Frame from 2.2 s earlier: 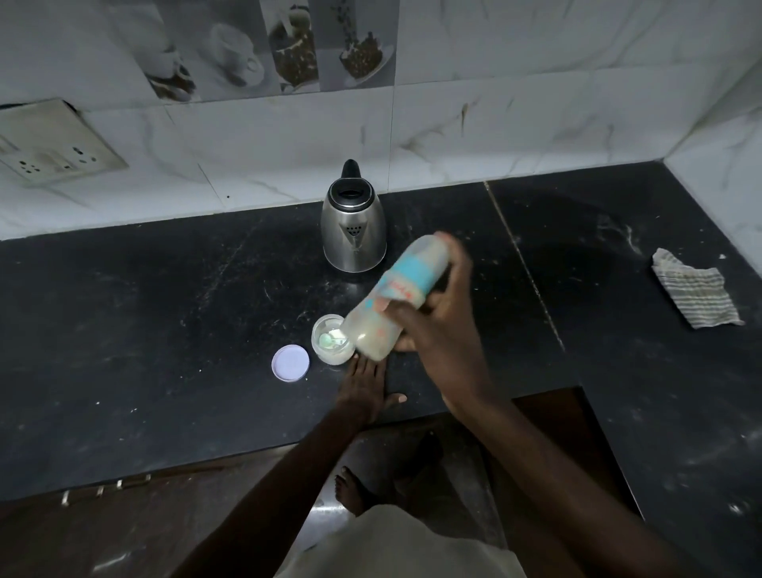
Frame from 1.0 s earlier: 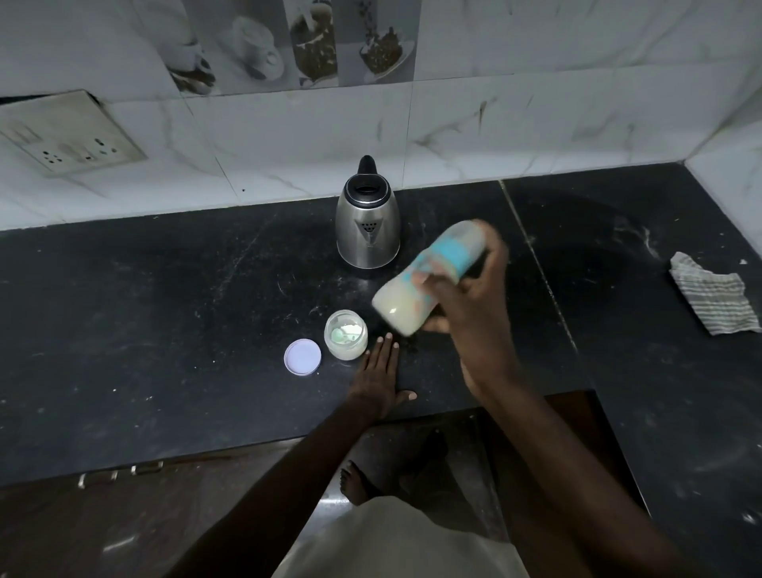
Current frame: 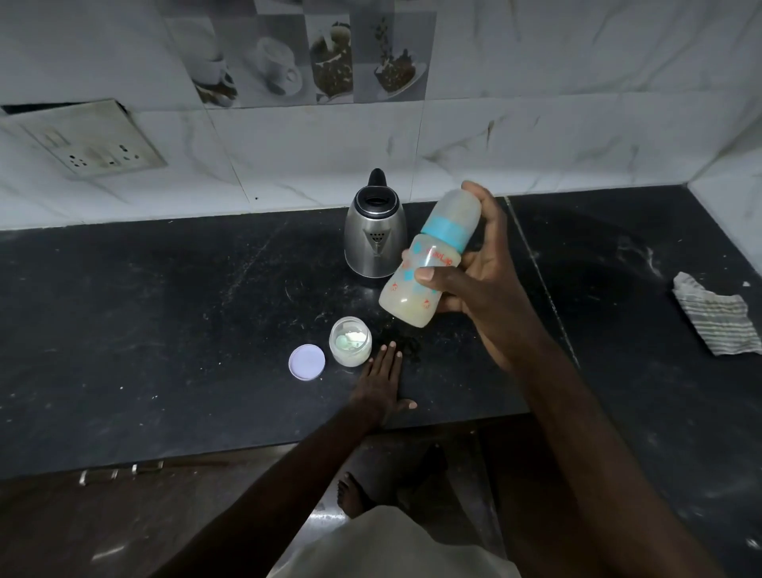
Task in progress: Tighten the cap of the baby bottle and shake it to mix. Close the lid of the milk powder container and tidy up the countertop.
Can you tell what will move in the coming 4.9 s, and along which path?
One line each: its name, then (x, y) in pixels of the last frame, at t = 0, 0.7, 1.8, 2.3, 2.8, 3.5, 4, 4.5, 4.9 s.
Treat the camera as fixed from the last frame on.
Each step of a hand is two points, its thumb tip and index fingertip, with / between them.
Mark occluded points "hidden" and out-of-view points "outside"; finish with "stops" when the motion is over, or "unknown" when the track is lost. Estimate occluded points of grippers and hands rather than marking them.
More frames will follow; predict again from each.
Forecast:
baby bottle with blue collar: (430, 259) (445, 285) (417, 336) stops
round lavender lid: (306, 362) (306, 362) (306, 362) (306, 362) (306, 362) (306, 353) (307, 347) (336, 318) (350, 331)
left hand: (415, 400)/(395, 350) (414, 400)/(395, 348) (389, 398)/(388, 359) (388, 398)/(387, 361) (392, 370)/(396, 352) (336, 359)/(312, 328) (321, 358)/(300, 332) (356, 327)/(328, 319) (369, 349)/(342, 330)
right hand: (420, 276)/(463, 193) (432, 312)/(446, 255) (410, 354)/(419, 324) (409, 359)/(419, 326) (417, 374)/(419, 370) (373, 349)/(373, 320) (360, 364)/(364, 313) (352, 360)/(360, 320) (354, 352)/(368, 312)

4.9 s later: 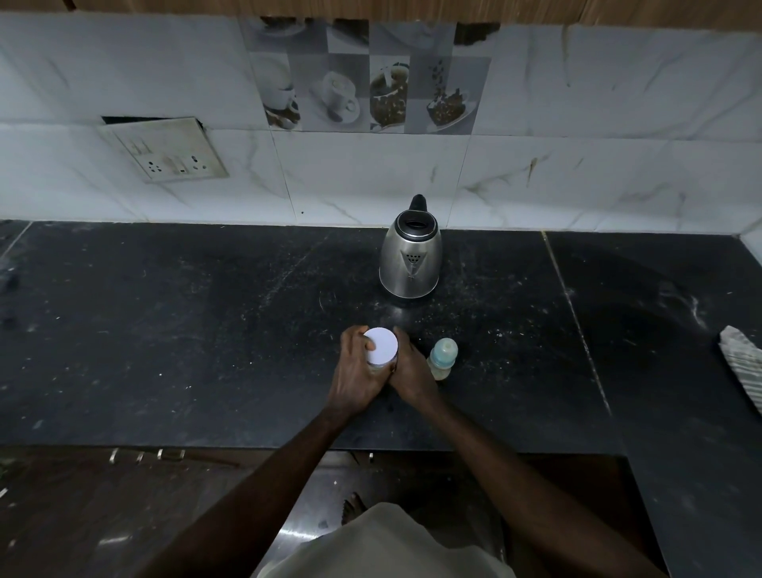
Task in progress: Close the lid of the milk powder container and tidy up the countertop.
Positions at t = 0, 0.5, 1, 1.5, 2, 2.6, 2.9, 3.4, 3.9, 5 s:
left hand: (395, 365)/(371, 343) (390, 369)/(366, 330) (391, 376)/(355, 323) (389, 379)/(356, 329) (389, 378)/(358, 330) (390, 374)/(359, 330) (390, 376)/(361, 330) (391, 372)/(361, 330) (391, 376)/(363, 332) (398, 372)/(369, 339)
right hand: (380, 367)/(397, 330) (379, 365)/(380, 321) (378, 365)/(370, 324) (366, 357)/(378, 320) (362, 350)/(385, 328) (371, 349)/(379, 329) (370, 352)/(368, 332) (367, 357)/(373, 337) (388, 351)/(390, 334) (442, 382)/(447, 346)

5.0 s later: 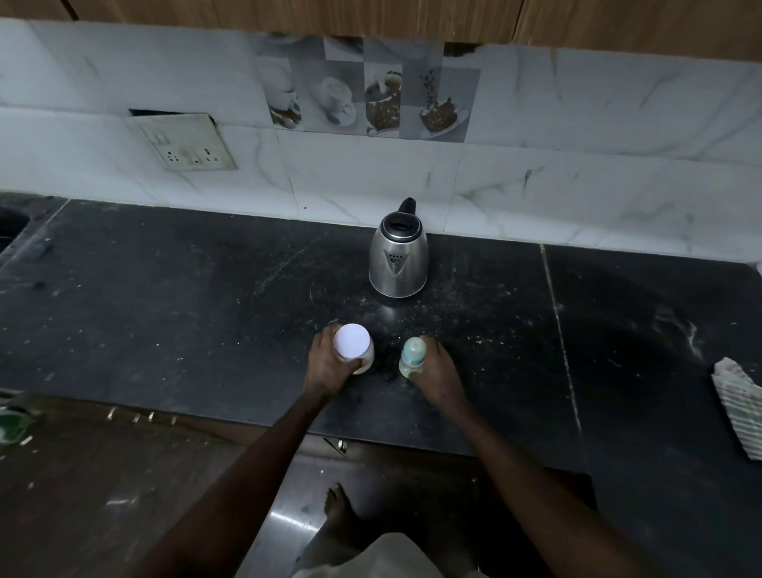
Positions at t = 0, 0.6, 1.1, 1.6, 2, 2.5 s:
baby bottle with blue collar: (412, 356) (410, 338) (414, 308) (412, 304) (409, 302) (405, 302)
clear milk powder jar: (355, 350) (352, 321) (362, 299) (367, 297) stops
round lavender lid: (351, 340) (350, 312) (361, 290) (367, 287) (370, 288) (374, 289)
left hand: (365, 364)/(342, 330) (357, 335)/(341, 298) (369, 314)/(354, 280) (373, 310)/(357, 278) (375, 310)/(359, 278) (377, 312)/(364, 280)
right hand: (409, 379)/(418, 346) (404, 351)/(418, 331) (407, 322)/(424, 304) (407, 318)/(422, 301) (405, 317)/(419, 301) (400, 317)/(413, 298)

